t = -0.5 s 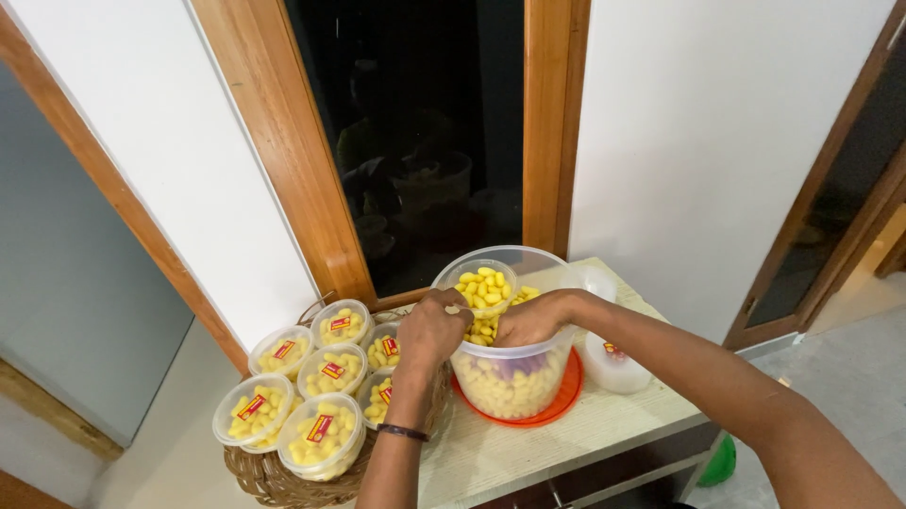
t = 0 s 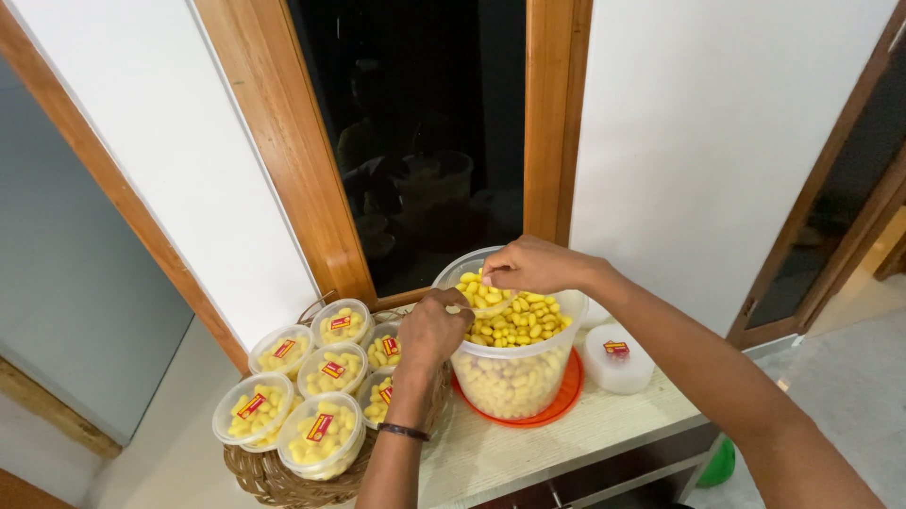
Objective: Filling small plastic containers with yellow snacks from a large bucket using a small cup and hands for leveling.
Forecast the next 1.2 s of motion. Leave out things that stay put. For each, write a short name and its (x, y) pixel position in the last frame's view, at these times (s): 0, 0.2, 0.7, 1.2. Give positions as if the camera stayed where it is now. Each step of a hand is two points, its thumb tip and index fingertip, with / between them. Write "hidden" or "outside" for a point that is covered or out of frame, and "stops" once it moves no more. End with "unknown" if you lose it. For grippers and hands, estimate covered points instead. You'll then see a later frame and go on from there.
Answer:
right hand: (487, 279)/(486, 290) (489, 281)/(485, 291) (541, 301)/(531, 310) (542, 315)/(545, 310)

